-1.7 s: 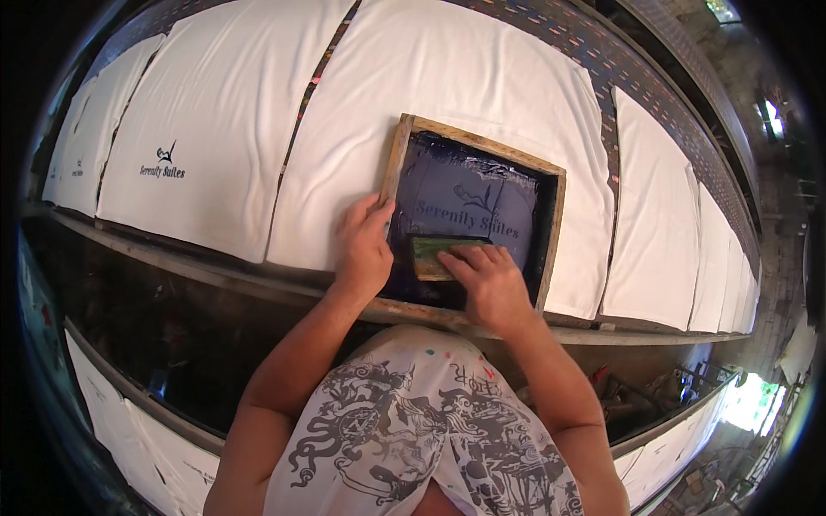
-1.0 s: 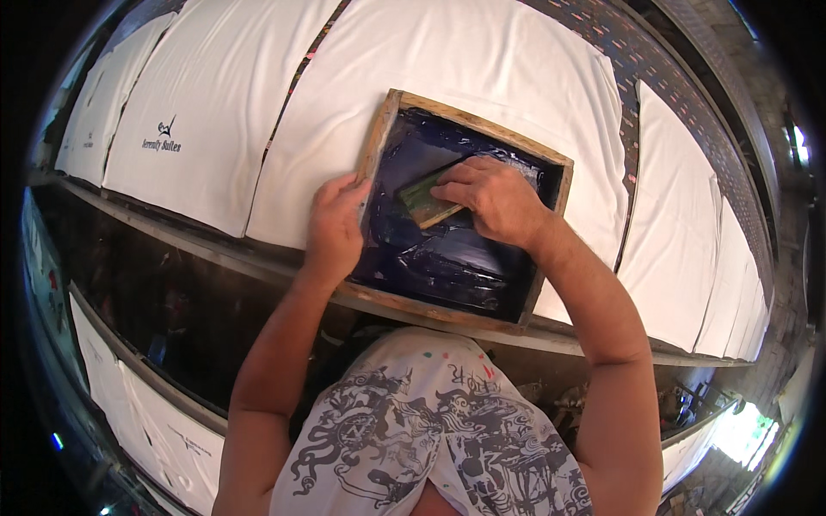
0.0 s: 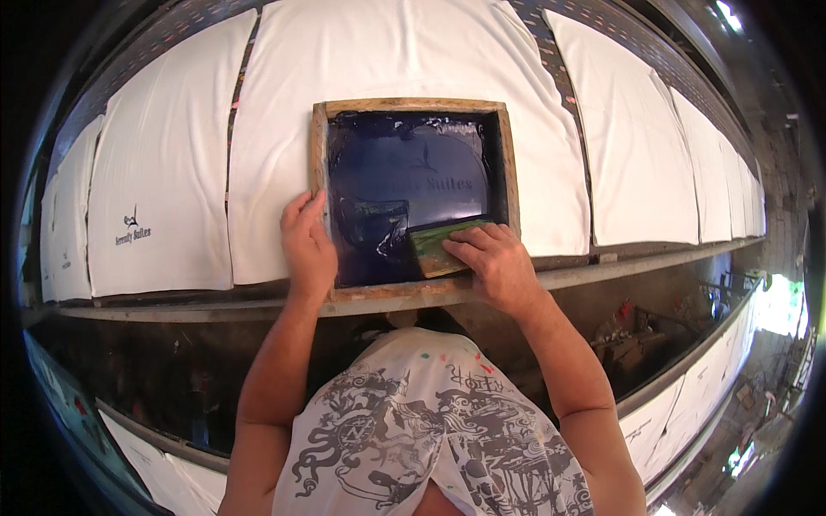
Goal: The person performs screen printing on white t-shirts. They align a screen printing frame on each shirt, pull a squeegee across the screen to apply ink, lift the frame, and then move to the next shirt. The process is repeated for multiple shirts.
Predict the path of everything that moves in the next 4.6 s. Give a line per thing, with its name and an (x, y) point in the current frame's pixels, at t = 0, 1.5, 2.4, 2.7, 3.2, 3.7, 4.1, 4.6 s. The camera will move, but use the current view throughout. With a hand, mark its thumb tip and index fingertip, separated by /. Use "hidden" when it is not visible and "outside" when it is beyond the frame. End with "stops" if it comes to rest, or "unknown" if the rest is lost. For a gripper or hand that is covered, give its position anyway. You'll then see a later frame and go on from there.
wooden screen printing frame: (413, 197) (448, 188) stops
green wooden squeegee: (448, 248) hidden (478, 263) stops
left hand: (312, 221)/(321, 193) (521, 208)/(527, 200) (636, 243)/(640, 241) (632, 237)/(635, 234) (626, 234)/(628, 234) (629, 236)/(630, 234) (630, 239)/(629, 238) (626, 241)/(625, 239)
right hand: (470, 269)/(450, 242) (600, 310)/(605, 297) (662, 242)/(665, 242) (656, 235)/(656, 236) stops

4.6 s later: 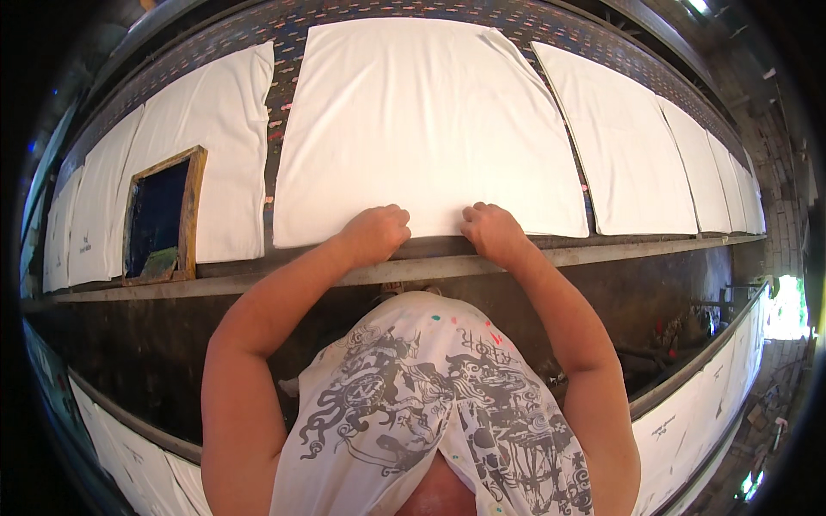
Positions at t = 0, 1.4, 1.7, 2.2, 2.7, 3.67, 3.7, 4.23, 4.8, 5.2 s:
white t-shirt cloth: (426, 126) (453, 130) (450, 126) (439, 130) (426, 142) (419, 131) (422, 127) (417, 115) stops
left hand: (396, 244)/(392, 242) (483, 229)/(493, 189) (483, 232)/(492, 188) (484, 229)/(490, 186) (396, 217)/(391, 175) (283, 240)/(266, 206) (283, 239)/(264, 206) (423, 203)/(413, 162) (424, 212)/(399, 174) (386, 213)/(389, 199)
right hand: (473, 234)/(474, 236) (557, 222)/(575, 214) (565, 204)/(575, 194) (564, 220)/(579, 194) (510, 193)/(511, 165) (417, 213)/(414, 168) (428, 200)/(432, 156) (497, 196)/(511, 160) (495, 171)/(511, 139) (506, 158)/(512, 133)

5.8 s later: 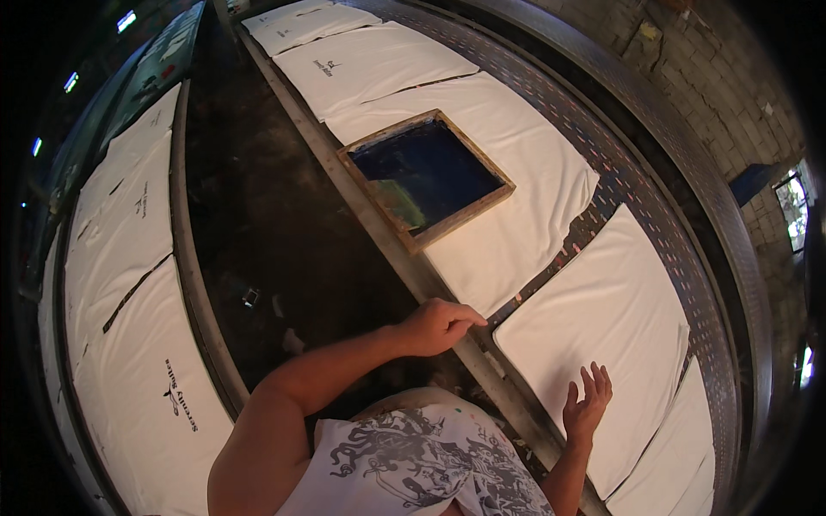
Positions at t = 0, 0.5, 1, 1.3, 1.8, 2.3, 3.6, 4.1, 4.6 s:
wooden screen printing frame: (426, 175) (426, 175) (430, 180) (429, 192) (429, 195) (430, 195) (425, 198) (430, 199) (432, 199)
green wooden squeegee: (399, 204) (399, 204) (393, 203) (401, 216) (446, 182) (417, 194) (439, 215) (420, 249) (401, 263)
left hand: (468, 324)/(480, 325) (422, 242)/(424, 242) (389, 138)/(399, 132) (394, 141)/(405, 137) (395, 144)/(406, 139) (393, 146)/(404, 139) (391, 143)/(401, 138) (391, 144)/(402, 139) (382, 157)/(400, 142)
right hand: (574, 386)/(583, 370) (544, 300)/(544, 285) (391, 232)/(398, 204) (389, 232)/(397, 202) (452, 172)/(447, 159) (415, 190)/(412, 165) (454, 196)/(434, 177) (418, 222)/(418, 200) (380, 226)/(400, 204)

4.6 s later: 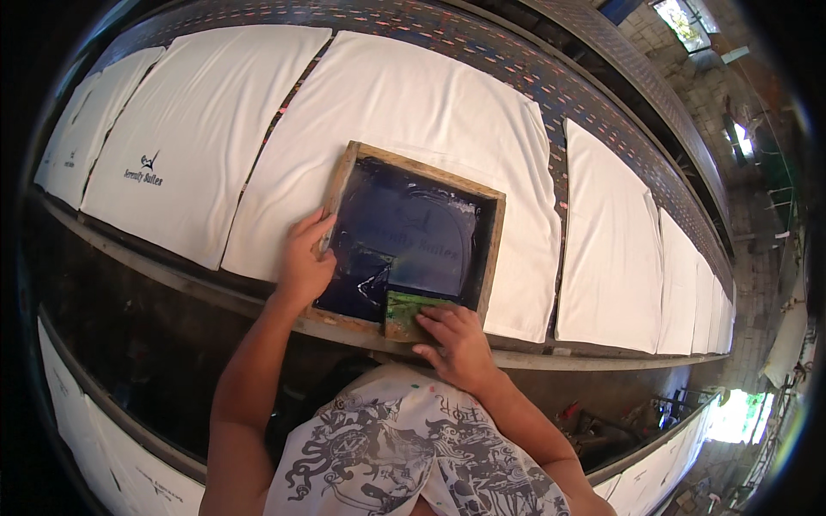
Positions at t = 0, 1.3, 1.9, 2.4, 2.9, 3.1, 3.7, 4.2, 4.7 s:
wooden screen printing frame: (407, 245) (523, 336) (507, 298) (500, 304) (597, 293) (641, 280) (629, 309) stops
green wooden squeegee: (417, 319) (495, 305) stops
left hand: (325, 249)/(332, 216) (428, 358)/(434, 347) (426, 321)/(429, 307) (410, 332)/(410, 317) (482, 305)/(485, 288) (576, 267)/(580, 246) (587, 312)/(594, 306) (580, 310)/(584, 304) (573, 308)/(577, 300)
right hand: (422, 345)/(423, 311) (589, 377)/(585, 323) (588, 351)/(582, 301) (580, 354)/(572, 303) (628, 350)/(626, 312) (663, 324)/(663, 290) (642, 351)/(643, 331) (637, 349)/(638, 331) (633, 350)/(640, 331)

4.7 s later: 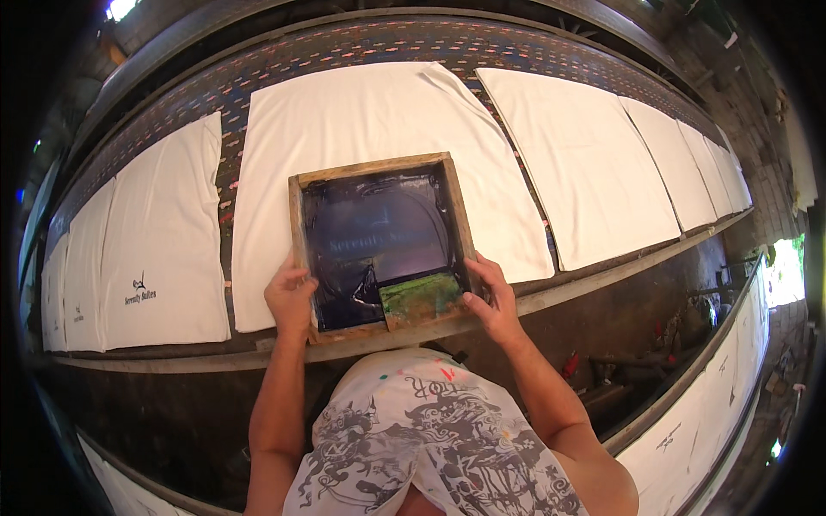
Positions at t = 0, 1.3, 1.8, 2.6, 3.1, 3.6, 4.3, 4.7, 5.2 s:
green wooden squeegee: (421, 298) (415, 291) (420, 301) (426, 251) (366, 245) (364, 233) (359, 257) (393, 231) (408, 249)
left hand: (313, 281)/(307, 270) (305, 260)/(298, 230) (309, 222)/(328, 173) (302, 229)/(328, 182) (306, 230)/(329, 184) (311, 227)/(336, 182) (312, 229)/(336, 183) (308, 226)/(332, 181) (302, 229)/(327, 185)
right hand: (464, 297)/(468, 260) (451, 309)/(429, 290) (459, 310)/(429, 293) (457, 254)/(428, 247) (387, 255)/(369, 238) (393, 238)/(372, 228) (389, 264)/(360, 251) (423, 230)/(398, 225) (437, 258)/(405, 245)

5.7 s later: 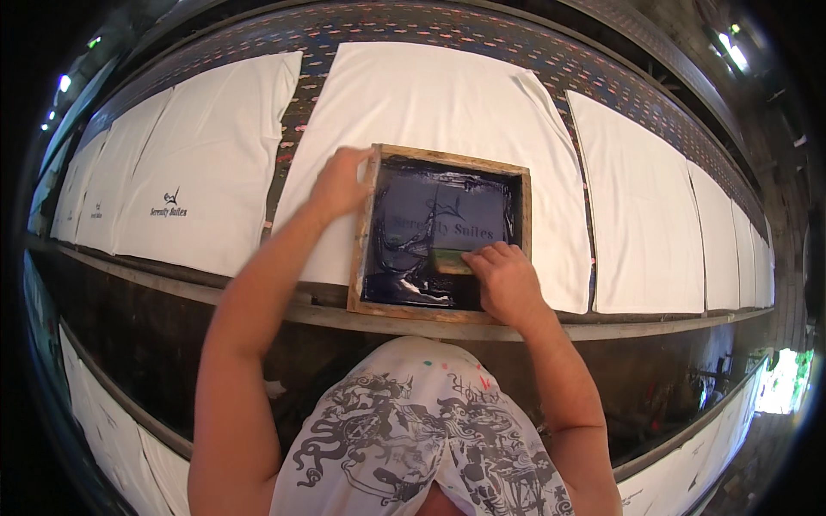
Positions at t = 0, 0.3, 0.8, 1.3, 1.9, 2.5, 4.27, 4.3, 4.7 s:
green wooden squeegee: (463, 261) (454, 223) (429, 227) (427, 261) (413, 217) (477, 252) (431, 205) (429, 193) (424, 218)
left hand: (369, 187)/(371, 151) (366, 219)/(373, 203) (367, 228)/(374, 208) (367, 226)/(373, 206) (363, 230)/(372, 208) (352, 231)/(365, 209) (368, 217)/(373, 199) (367, 215)/(372, 198) (355, 244)/(368, 210)
right hand: (484, 276)/(468, 259) (476, 226)/(457, 216) (453, 246)/(428, 222) (459, 264)/(436, 256) (444, 216)/(417, 210) (503, 263)/(481, 249) (461, 212)/(437, 200) (459, 201)/(436, 189) (453, 221)/(427, 217)

